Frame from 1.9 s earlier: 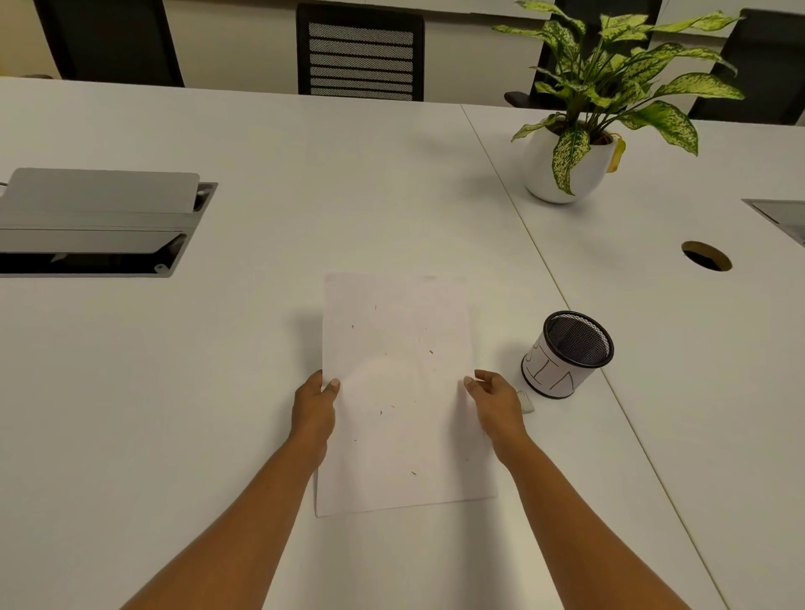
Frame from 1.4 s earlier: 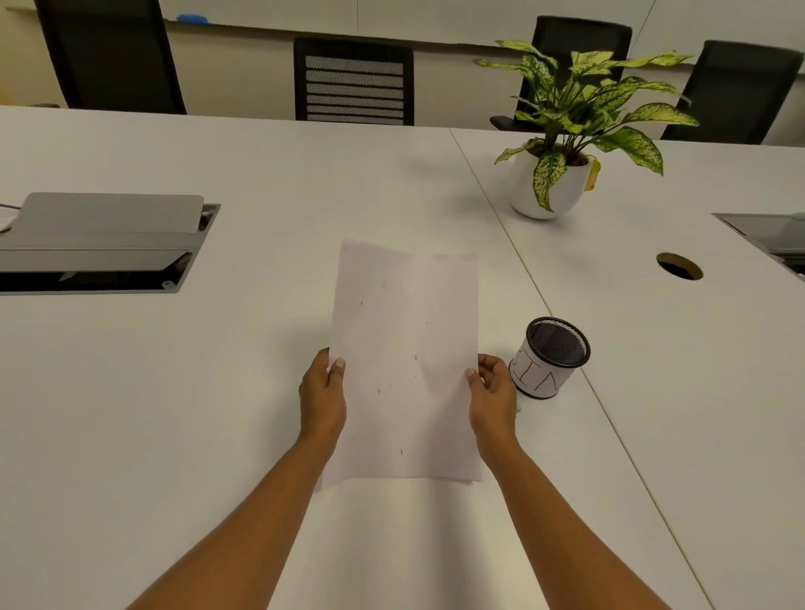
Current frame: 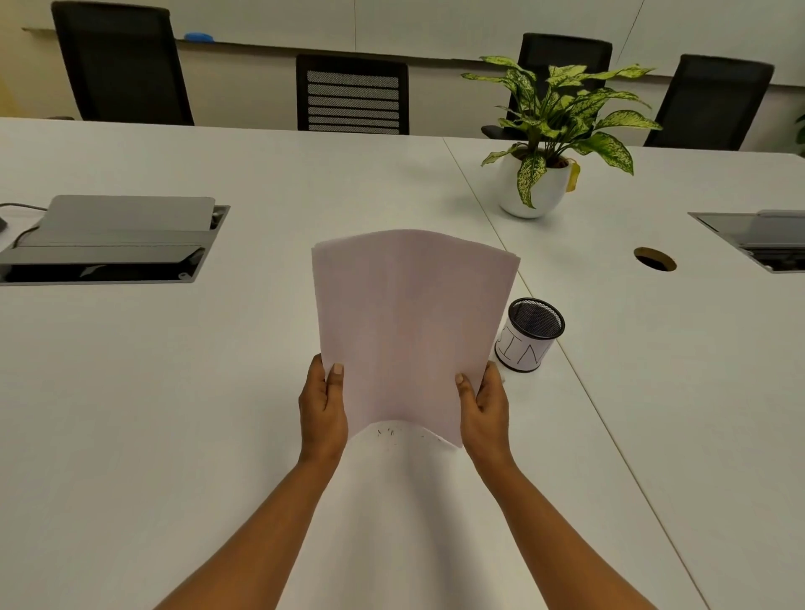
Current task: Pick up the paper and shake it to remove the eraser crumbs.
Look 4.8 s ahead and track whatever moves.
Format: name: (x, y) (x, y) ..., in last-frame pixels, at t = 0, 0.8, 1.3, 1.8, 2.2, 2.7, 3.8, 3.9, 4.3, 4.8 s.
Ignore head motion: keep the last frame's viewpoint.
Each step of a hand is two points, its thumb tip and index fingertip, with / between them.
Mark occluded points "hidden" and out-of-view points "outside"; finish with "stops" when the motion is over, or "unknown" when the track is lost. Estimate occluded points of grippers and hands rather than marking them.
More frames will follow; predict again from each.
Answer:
white sheet of paper: (409, 333) (409, 325) (406, 329) (404, 327) (399, 326) (392, 333) (385, 307) (369, 320) (379, 311) (376, 315)
left hand: (338, 363)/(341, 342) (339, 350)/(342, 334) (338, 349)/(340, 334) (316, 291)/(327, 288) (316, 288)/(329, 285) (321, 293)/(336, 295) (322, 272)/(335, 274) (322, 271)/(336, 272) (313, 268)/(327, 267) (294, 273)/(305, 270)
right hand: (463, 368)/(466, 355) (462, 351)/(464, 334) (463, 347)/(465, 335) (465, 330)/(472, 319) (427, 285)/(400, 306) (381, 381)/(375, 377) (382, 291)/(365, 295) (406, 279)/(386, 281) (420, 355)/(436, 344) (439, 326)/(443, 323)

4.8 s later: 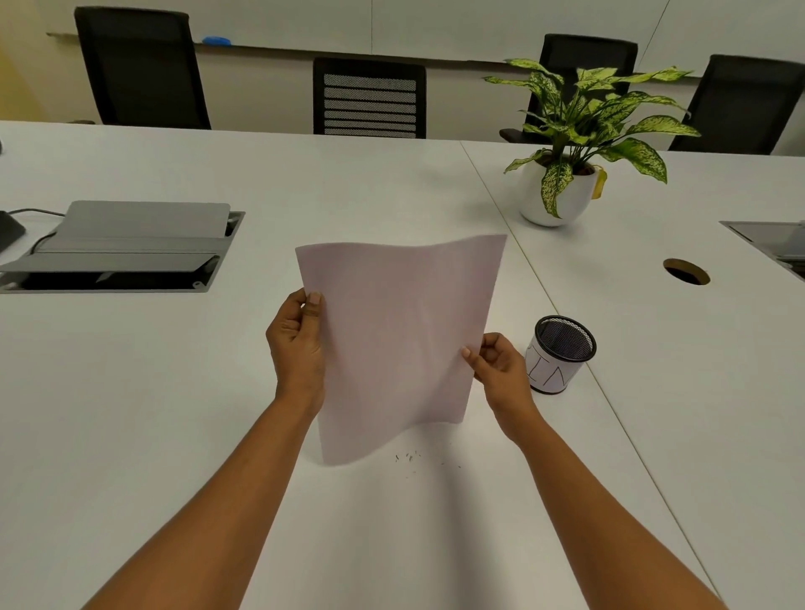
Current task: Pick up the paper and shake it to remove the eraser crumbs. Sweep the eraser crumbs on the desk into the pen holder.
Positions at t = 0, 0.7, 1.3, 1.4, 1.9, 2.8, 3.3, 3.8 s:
white sheet of paper: (398, 337) (415, 337) (423, 335) (424, 334) (397, 311) (397, 332) stops
left hand: (313, 293)/(325, 291) (330, 318)/(344, 317) (361, 364)/(356, 343) (361, 374)/(361, 355) (346, 349)/(343, 342) (329, 359)/(316, 344) (370, 449)/(338, 411) (381, 471)/(361, 469)
right hand: (463, 348)/(469, 345) (477, 360)/(471, 345) (475, 382)/(470, 364) (475, 382)/(470, 365) (463, 344)/(460, 328) (465, 363)/(463, 349) (398, 470)/(407, 426) (432, 484)/(442, 433)

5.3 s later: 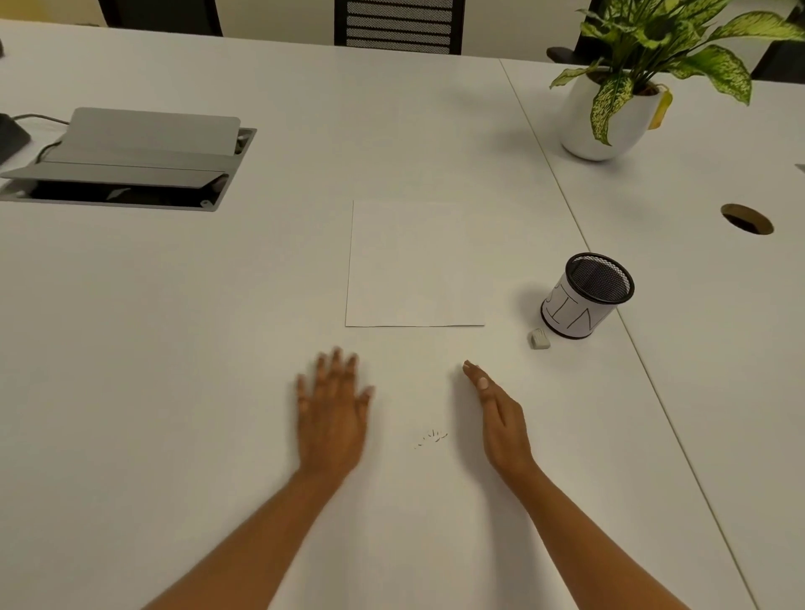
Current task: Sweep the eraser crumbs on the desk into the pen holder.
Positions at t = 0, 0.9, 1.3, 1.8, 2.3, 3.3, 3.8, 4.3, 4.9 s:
left hand: (364, 379)/(344, 368) (367, 381)/(333, 374) (417, 385)/(392, 353) (494, 424)/(479, 415) (458, 413)/(462, 380) (371, 432)/(362, 395) (358, 443)/(348, 411) (361, 444)/(350, 416) (410, 467)/(368, 417)
right hand: (481, 382)/(462, 366) (488, 384)/(471, 363) (508, 381)/(488, 361) (529, 381)/(507, 361) (516, 385)/(503, 366) (425, 519)/(447, 452) (436, 487)/(465, 451) (468, 456)/(454, 420) (526, 447)/(500, 428)

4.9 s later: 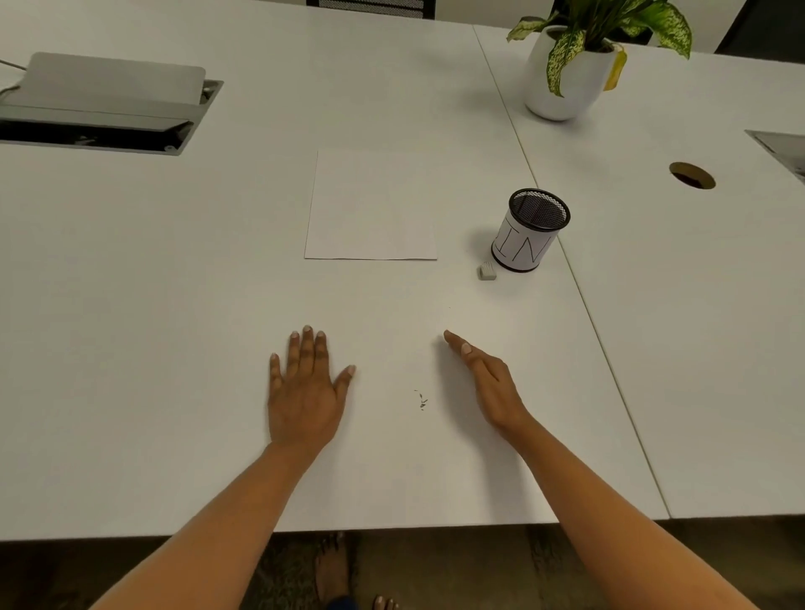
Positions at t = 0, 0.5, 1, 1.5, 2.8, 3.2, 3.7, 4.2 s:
dark eraser crumbs: (421, 400) (421, 400) (421, 403) (428, 463) stops
left hand: (354, 366)/(321, 333) (420, 401)/(400, 357) (418, 406)/(405, 363) (349, 381)/(336, 350) (347, 381)/(335, 356) (348, 381)/(336, 358) (350, 382)/(336, 360) (348, 378)/(337, 350)
right hand: (461, 351)/(442, 340) (474, 355)/(448, 345) (437, 398)/(417, 377) (434, 345)/(404, 357) (441, 386)/(411, 403) (423, 371)/(394, 385) (416, 372)/(390, 391) (419, 396)/(399, 420)

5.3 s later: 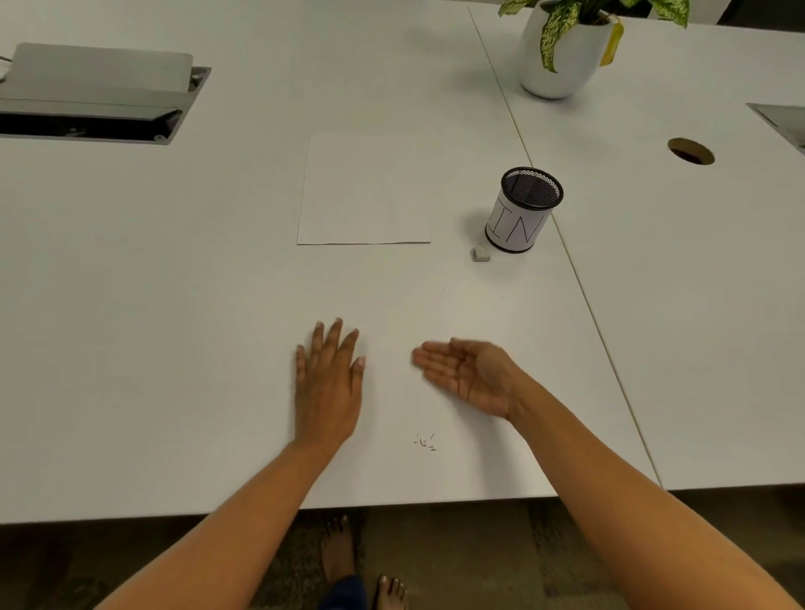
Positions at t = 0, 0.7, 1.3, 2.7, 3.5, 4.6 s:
black mesh pen holder with white label: (523, 209) (523, 209) (523, 209) (453, 358) outside (414, 518)
left hand: (359, 355)/(354, 327) (354, 353)/(321, 322) (422, 291)/(400, 265) (453, 385)/(437, 323) outside/(445, 552) (431, 543)/(414, 475)
right hand: (449, 346)/(418, 350) (432, 369)/(408, 383) (490, 240)/(546, 231) (416, 404)/(456, 333) (464, 375)/(432, 396) (429, 425)/(399, 458)

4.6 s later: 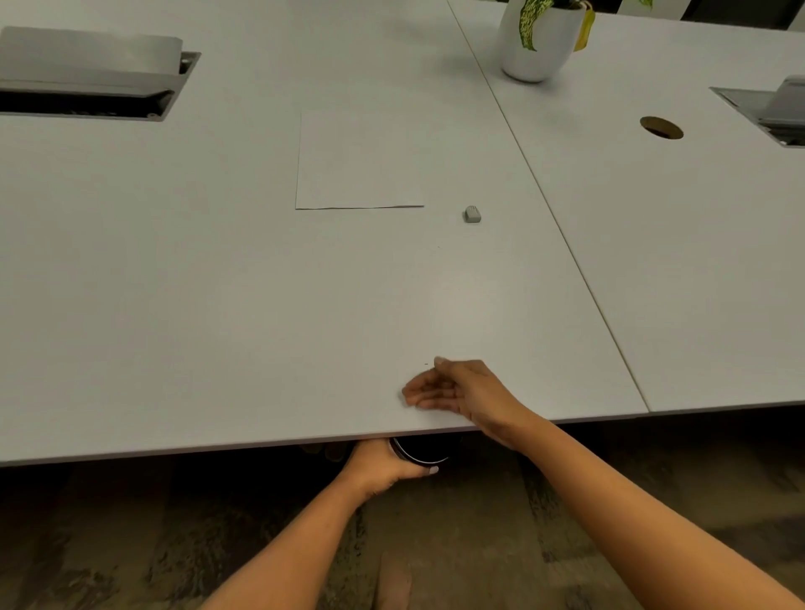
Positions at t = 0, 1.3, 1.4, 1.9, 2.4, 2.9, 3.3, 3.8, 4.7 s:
right hand: (433, 357)/(407, 388) (430, 367)/(407, 400) (450, 334)/(420, 356) (431, 416)/(406, 395) (412, 375)/(441, 365) (436, 377)/(465, 360) (432, 399)/(461, 372) (419, 428)/(454, 378) (423, 405)/(461, 375)

